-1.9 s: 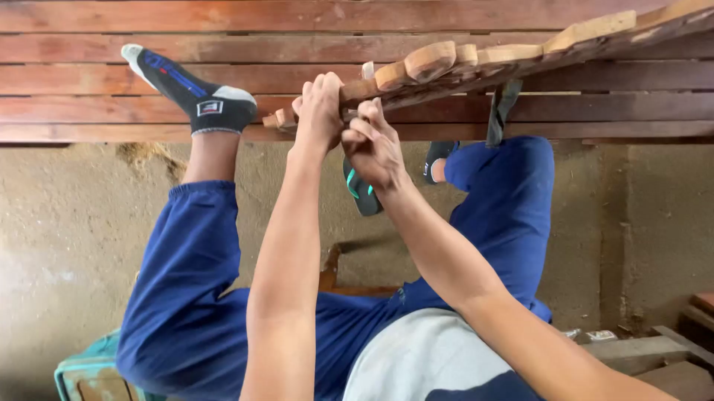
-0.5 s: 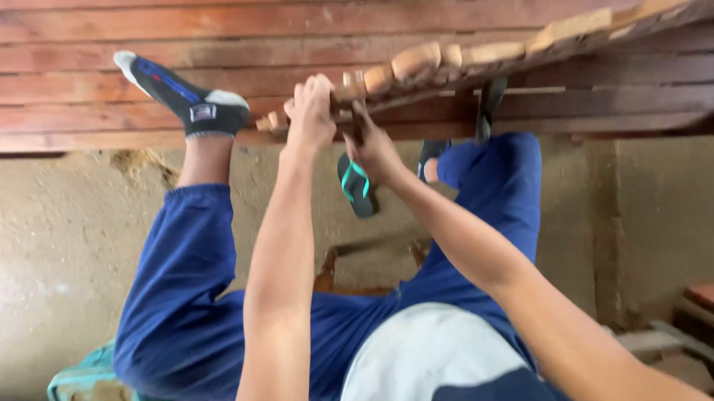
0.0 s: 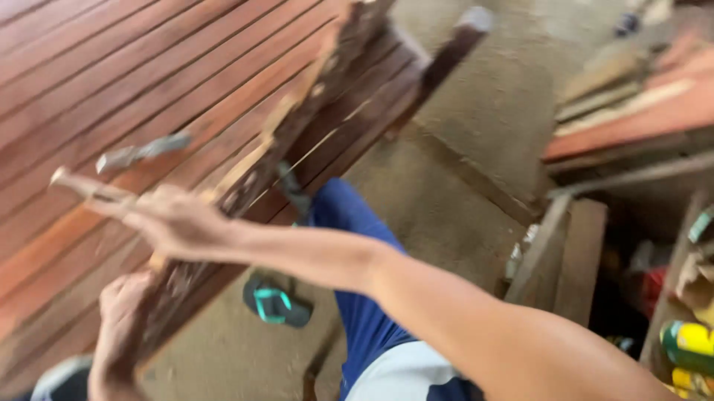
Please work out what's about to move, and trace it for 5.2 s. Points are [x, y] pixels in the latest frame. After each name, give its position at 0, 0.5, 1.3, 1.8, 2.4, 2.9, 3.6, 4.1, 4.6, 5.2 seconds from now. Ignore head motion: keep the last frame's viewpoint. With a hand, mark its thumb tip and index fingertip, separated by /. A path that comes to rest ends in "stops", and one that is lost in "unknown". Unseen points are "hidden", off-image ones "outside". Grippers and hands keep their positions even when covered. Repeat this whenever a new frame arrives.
carved wooden panel: [254, 173] [241, 191] [157, 270] [149, 276] [160, 256] [167, 251] [163, 245] [168, 255] [160, 247] [184, 227]
flat sanding stick: [98, 190] [78, 208] [168, 331] [178, 300] [168, 287] [165, 286] [184, 294] [174, 300] [168, 290] [149, 287]
left hand: [154, 284]/[157, 296] [129, 270]/[135, 280] [172, 334]/[164, 331] [182, 292]/[162, 294] [193, 280]/[148, 281] [191, 276]/[146, 277] [202, 280]/[151, 287] [199, 290]/[145, 292] [185, 280]/[147, 280] [174, 278]/[156, 278]
right hand: [125, 223]/[84, 210] [98, 227]/[67, 231] [93, 301]/[50, 248] [77, 312]/[54, 269] [86, 304]/[87, 275] [95, 293]/[100, 277] [76, 297]/[89, 276] [80, 300]/[114, 283] [70, 290]/[96, 271] [99, 262]/[100, 252]

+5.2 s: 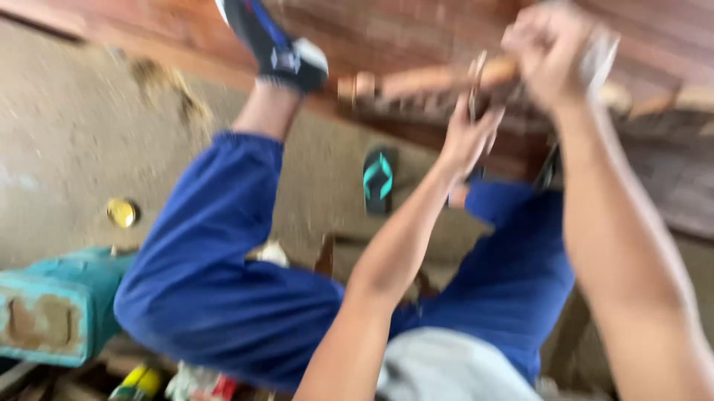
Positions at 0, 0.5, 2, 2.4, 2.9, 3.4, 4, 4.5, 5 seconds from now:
carved wooden panel: [597, 108] [543, 88] [604, 110] [604, 122] [616, 109] [610, 117] [595, 109] [513, 94] [507, 90]
flat sanding stick: [474, 95] [520, 159] [471, 97] [464, 137] [465, 123] [465, 125] [444, 131] [473, 160] [494, 139]
left hand: [499, 117]/[483, 95] [510, 190]/[513, 147] [467, 134]/[466, 101] [473, 161]/[461, 109] [467, 144]/[464, 101] [456, 148]/[463, 103] [448, 158]/[446, 123] [459, 167]/[469, 136] [481, 148]/[469, 101]
right hand: [510, 36]/[520, 30] [514, 27]/[517, 24] [513, 45]/[522, 47] [520, 40]/[523, 48] [520, 43]/[525, 53] [518, 44]/[524, 49] [517, 34]/[521, 42] [508, 49]/[512, 45] [509, 38]/[512, 38]

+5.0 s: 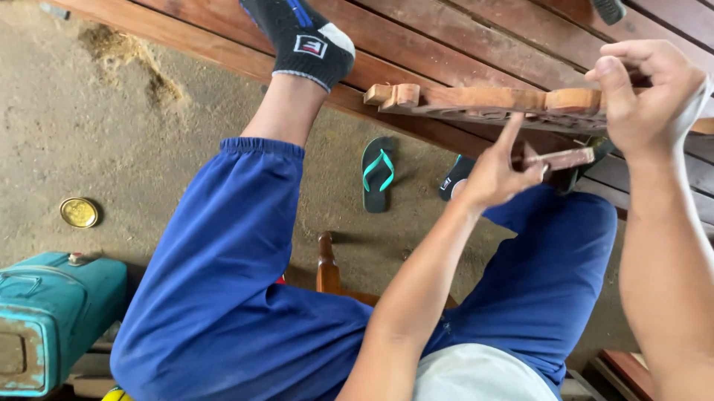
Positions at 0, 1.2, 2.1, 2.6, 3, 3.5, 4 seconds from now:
carved wooden panel: [591, 111] [616, 119] [610, 125] [625, 115] [612, 122] [614, 122] [606, 123]
flat sanding stick: [556, 160] [528, 130] [525, 117] [543, 112] [532, 126] [529, 138] [524, 139]
left hand: [540, 170]/[525, 115] [527, 136]/[530, 119] [526, 143]/[519, 107] [541, 146]/[541, 91] [538, 150]/[536, 112] [538, 146]/[532, 111] [530, 163]/[521, 113]
right hand: [606, 52]/[604, 52] [626, 51]/[613, 61] [633, 61]/[613, 74] [652, 44]/[628, 65] [638, 58]/[613, 79] [632, 48]/[619, 79] [622, 53]/[605, 88]

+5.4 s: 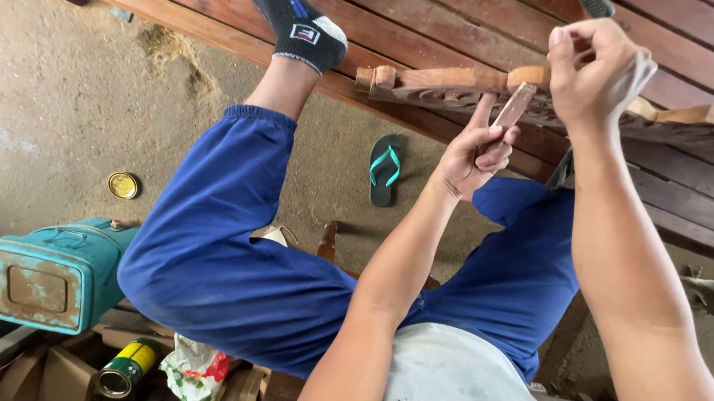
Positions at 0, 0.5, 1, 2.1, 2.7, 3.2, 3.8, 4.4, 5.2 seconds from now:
carved wooden panel: [549, 106] [549, 105] [548, 105] [553, 111] [711, 135] [676, 131] [637, 121] [634, 135] [620, 117]
flat sanding stick: [508, 115] [506, 116] [479, 115] [465, 145] [511, 128] [458, 151] [465, 161] [503, 170] [451, 134]
left hand: [503, 135]/[497, 104] [499, 130]/[491, 93] [476, 116]/[480, 106] [458, 154]/[457, 128] [514, 139]/[494, 95] [450, 162]/[455, 151] [451, 146]/[457, 112] [432, 129]/[429, 114] [426, 95]/[435, 109]
right hand: [556, 27]/[557, 44] [555, 29]/[557, 45] [555, 31]/[556, 45] [556, 43]/[554, 51] [587, 52]/[571, 61] [564, 64]/[577, 56] [471, 176]/[468, 167] [498, 180]/[502, 157] [433, 141]/[450, 105]

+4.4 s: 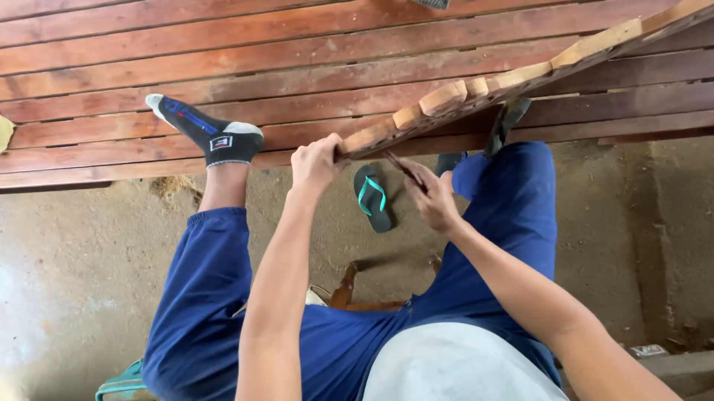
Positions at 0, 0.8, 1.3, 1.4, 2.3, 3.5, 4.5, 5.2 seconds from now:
carved wooden panel: [508, 87] [483, 81] [487, 89] [485, 87] [492, 93] [493, 83] [493, 77] [490, 82]
flat sanding stick: [405, 170] [362, 160] [359, 161] [351, 138] [357, 148] [363, 157] [362, 155] [367, 151]
left hand: [347, 163]/[338, 154] [327, 141]/[341, 148] [326, 145]/[340, 149] [326, 147]/[340, 151] [326, 145]/[338, 148] [333, 146]/[339, 148] [326, 136]/[337, 141] [328, 145]/[340, 149]
right hand: [406, 180]/[398, 162] [349, 173]/[350, 139] [348, 168]/[344, 147] [349, 162]/[341, 151] [348, 161]/[353, 136] [354, 170]/[357, 137] [347, 155]/[358, 132] [367, 151]/[360, 149]

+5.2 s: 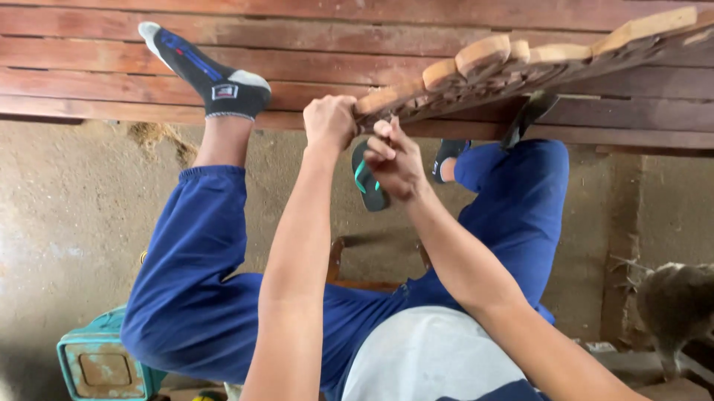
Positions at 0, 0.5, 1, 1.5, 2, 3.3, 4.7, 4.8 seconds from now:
flat sanding stick: [392, 125] [388, 124] [386, 128] [381, 131] [380, 101] [384, 129] [371, 107] [375, 113]
right hand: [392, 124]/[385, 121] [386, 128]/[389, 131] [380, 140]/[382, 122] [371, 143]/[368, 122] [388, 120]/[391, 138] [384, 146]/[381, 115] [368, 140]/[369, 115] [367, 139]/[366, 123]

